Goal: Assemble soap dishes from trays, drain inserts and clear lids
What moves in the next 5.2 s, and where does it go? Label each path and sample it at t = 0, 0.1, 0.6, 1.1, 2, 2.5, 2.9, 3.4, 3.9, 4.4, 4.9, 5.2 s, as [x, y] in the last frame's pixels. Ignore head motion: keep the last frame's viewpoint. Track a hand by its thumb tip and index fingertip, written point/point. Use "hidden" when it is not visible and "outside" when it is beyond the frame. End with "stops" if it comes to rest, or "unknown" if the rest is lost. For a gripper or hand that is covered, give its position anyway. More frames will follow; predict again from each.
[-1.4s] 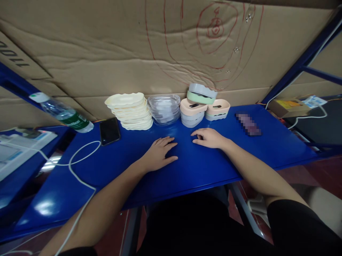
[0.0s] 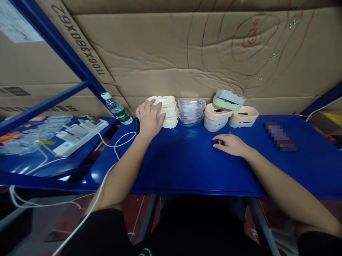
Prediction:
cream soap dish tray: [162, 100] [163, 101] [155, 87] [202, 133] [204, 150] [206, 149] [206, 148] [203, 156] stops
lavender-grey drain insert: [231, 97] [231, 97] [231, 97] [231, 97] [231, 97] [228, 96] [231, 86] [209, 146] [206, 141] [204, 144] stops
left hand: [164, 114]/[162, 105] [164, 110]/[163, 104] [159, 103]/[157, 103] [201, 144]/[201, 137] [200, 161]/[199, 141] [203, 161]/[198, 137] [204, 161]/[198, 137] [203, 164]/[199, 127] [201, 155]/[197, 128] [195, 162]/[194, 130] [195, 160]/[194, 130] [195, 160]/[195, 131]
right hand: [214, 145]/[211, 140] [214, 145]/[212, 140] [213, 143]/[210, 138] [203, 151]/[206, 123] [210, 150]/[206, 137] [229, 104]/[231, 95] [234, 92]/[235, 83] [208, 136]/[201, 133] [209, 156]/[204, 129] [208, 158]/[203, 131] stops

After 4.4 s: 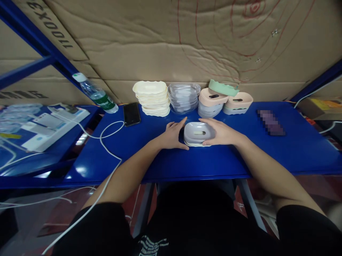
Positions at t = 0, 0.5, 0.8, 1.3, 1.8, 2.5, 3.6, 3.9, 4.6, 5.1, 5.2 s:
left hand: [189, 151]/[188, 118] [190, 148]/[188, 118] [190, 148]/[189, 119] [190, 149]/[191, 124] [191, 149]/[192, 124] [190, 149]/[192, 124] [193, 150]/[195, 126] [193, 150]/[193, 127] [193, 150]/[193, 127] [192, 146]/[187, 119] [192, 147]/[186, 119]
right hand: [202, 146]/[197, 119] [202, 147]/[197, 120] [203, 147]/[197, 121] [203, 150]/[197, 121] [202, 150]/[195, 125] [201, 152]/[195, 125] [201, 153]/[193, 126] [200, 147]/[194, 123] [199, 145]/[193, 125] [191, 109]/[189, 99] [189, 100]/[187, 90]

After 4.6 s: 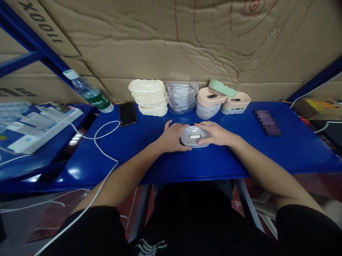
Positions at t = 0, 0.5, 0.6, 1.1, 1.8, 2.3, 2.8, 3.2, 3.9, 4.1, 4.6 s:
clear plastic lid: [182, 90] [182, 90] [180, 90] [179, 86] [193, 125] [193, 125] [193, 129] stops
left hand: [191, 151]/[191, 127] [190, 146]/[185, 118] [190, 147]/[184, 118] [190, 148]/[185, 125] [190, 143]/[182, 107] [189, 138]/[182, 116] [187, 142]/[184, 123] [187, 143]/[184, 125] [185, 143]/[183, 120] [186, 143]/[183, 119] [185, 142]/[186, 121]
right hand: [197, 145]/[191, 125] [189, 109]/[187, 98] [187, 99]/[185, 90] [187, 88]/[184, 89] [200, 108]/[193, 111] [198, 139]/[193, 113] [200, 142]/[192, 119] [200, 143]/[192, 119] [198, 143]/[189, 120] [198, 143]/[189, 121] [195, 143]/[188, 120]

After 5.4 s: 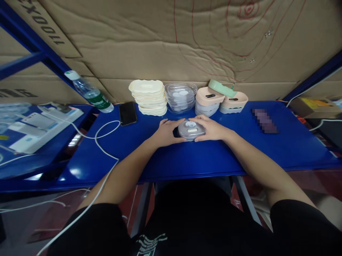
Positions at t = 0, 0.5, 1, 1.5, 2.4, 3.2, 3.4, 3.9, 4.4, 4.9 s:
lavender-grey drain insert: [191, 131] [192, 131] [192, 131] [192, 131] [190, 129] [196, 138] [201, 137] [228, 128] [239, 124] [240, 123]
clear plastic lid: [191, 128] [192, 128] [192, 128] [191, 128] [190, 127] [195, 134] [201, 134] [228, 126] [239, 121] [241, 120]
left hand: [186, 141]/[185, 120] [186, 141]/[185, 120] [186, 140]/[185, 119] [187, 140]/[185, 119] [179, 130]/[181, 116] [192, 147]/[188, 119] [190, 144]/[187, 121] [189, 143]/[188, 128] [183, 131]/[183, 119] [154, 97]/[155, 95]
right hand: [195, 143]/[187, 119] [199, 138]/[192, 117] [204, 131]/[198, 117] [204, 133]/[196, 119] [203, 128]/[200, 124] [190, 146]/[183, 127] [196, 143]/[191, 130] [228, 132]/[220, 121] [232, 116]/[233, 104] [207, 130]/[204, 126]

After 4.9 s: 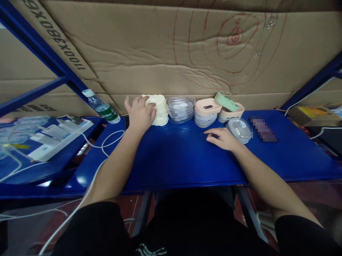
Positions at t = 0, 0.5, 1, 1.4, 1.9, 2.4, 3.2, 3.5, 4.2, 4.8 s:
cream soap dish tray: [153, 100] [152, 99] [151, 96] [149, 87] [190, 130] [192, 142] [197, 146] [196, 146] [198, 153] [196, 154]
green drain insert: [227, 102] [227, 102] [227, 102] [227, 102] [227, 102] [227, 102] [224, 101] [235, 86] [197, 138] [197, 142]
left hand: [156, 109]/[157, 107] [156, 109]/[158, 107] [157, 109]/[157, 109] [157, 104]/[156, 102] [190, 144]/[190, 137] [189, 155]/[188, 131] [193, 159]/[191, 136] [193, 160]/[191, 135] [195, 153]/[189, 126] [190, 159]/[190, 131]
right hand: [205, 138]/[203, 135] [207, 135]/[206, 132] [208, 135]/[206, 132] [208, 135]/[206, 129] [192, 145]/[194, 115] [198, 156]/[192, 133] [228, 109]/[230, 103] [236, 99]/[240, 90] [198, 136]/[196, 125] [201, 157]/[192, 131]

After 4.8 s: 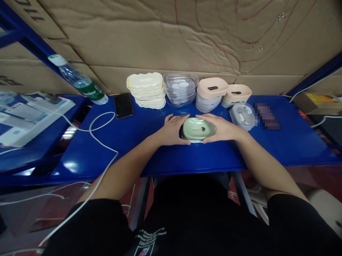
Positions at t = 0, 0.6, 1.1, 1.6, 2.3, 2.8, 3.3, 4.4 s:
clear plastic lid: [181, 84] [181, 84] [181, 84] [181, 84] [181, 84] [181, 84] [180, 83] [197, 121]
left hand: [190, 145]/[190, 116] [189, 145]/[191, 119] [190, 146]/[191, 119] [191, 147]/[191, 120] [191, 146]/[190, 120] [192, 146]/[190, 121] [193, 146]/[190, 121] [198, 137]/[193, 104]
right hand: [203, 144]/[194, 116] [202, 146]/[193, 117] [203, 147]/[193, 117] [202, 148]/[193, 119] [202, 148]/[192, 119] [198, 120]/[192, 101] [192, 85]/[190, 88] [208, 111]/[206, 116]

